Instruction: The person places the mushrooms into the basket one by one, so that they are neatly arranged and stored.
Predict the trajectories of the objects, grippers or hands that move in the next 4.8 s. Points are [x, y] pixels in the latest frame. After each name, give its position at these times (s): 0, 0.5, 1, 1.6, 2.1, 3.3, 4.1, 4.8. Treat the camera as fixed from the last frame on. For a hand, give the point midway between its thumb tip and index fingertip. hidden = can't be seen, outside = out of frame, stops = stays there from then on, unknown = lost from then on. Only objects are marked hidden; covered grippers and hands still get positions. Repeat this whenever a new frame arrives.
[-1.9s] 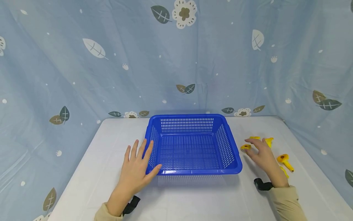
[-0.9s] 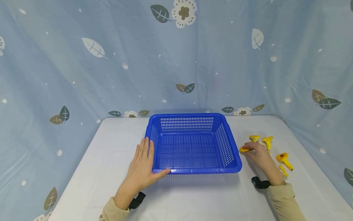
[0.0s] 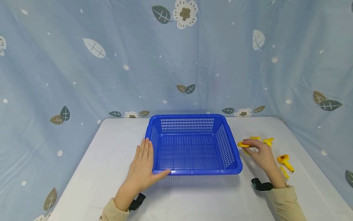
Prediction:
yellow chanterelle mushroom: [243, 146] [243, 144] [242, 142] [237, 134] [224, 124] [186, 115] [173, 124] [171, 139]
right hand: [244, 146] [244, 141] [244, 139] [239, 131] [225, 120] [185, 111] [171, 123] [169, 138]

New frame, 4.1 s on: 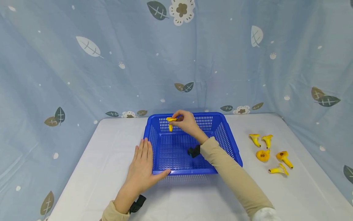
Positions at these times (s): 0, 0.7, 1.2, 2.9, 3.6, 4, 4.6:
yellow chanterelle mushroom: [171, 123] [170, 138] stops
right hand: [169, 122] [168, 138] [169, 138] [169, 137] [170, 133] [171, 128] [180, 125]

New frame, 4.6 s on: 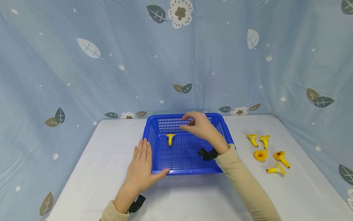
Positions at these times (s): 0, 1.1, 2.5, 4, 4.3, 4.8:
right hand: [179, 126] [242, 123] [255, 137] [253, 136] [253, 134] [251, 130]

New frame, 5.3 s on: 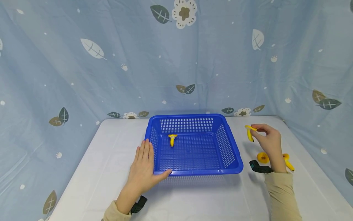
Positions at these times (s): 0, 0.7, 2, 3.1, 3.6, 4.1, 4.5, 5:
yellow chanterelle mushroom: [249, 132] [248, 128] [223, 115] [195, 114] [189, 120] [187, 126] [188, 130] [187, 135]
right hand: [253, 128] [252, 126] [223, 111] [194, 110] [186, 118] [185, 124] [185, 128] [186, 134]

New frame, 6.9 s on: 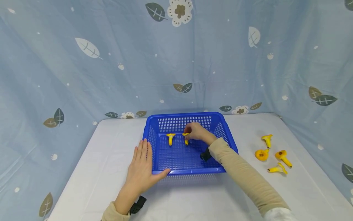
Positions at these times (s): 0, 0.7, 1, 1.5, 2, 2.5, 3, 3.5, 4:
right hand: [183, 137] [185, 134] [185, 130] [187, 122] [194, 115] [209, 116] [233, 120] [260, 121] [270, 121]

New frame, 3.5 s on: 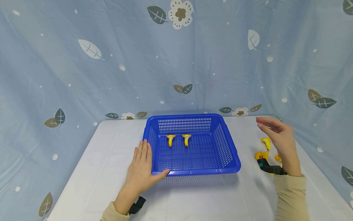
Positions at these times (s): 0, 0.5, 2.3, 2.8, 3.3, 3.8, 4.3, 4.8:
yellow chanterelle mushroom: [267, 142] [267, 142] hidden [265, 136] [261, 130] [256, 124] [245, 119] [231, 116]
right hand: [259, 122] [269, 122] unknown

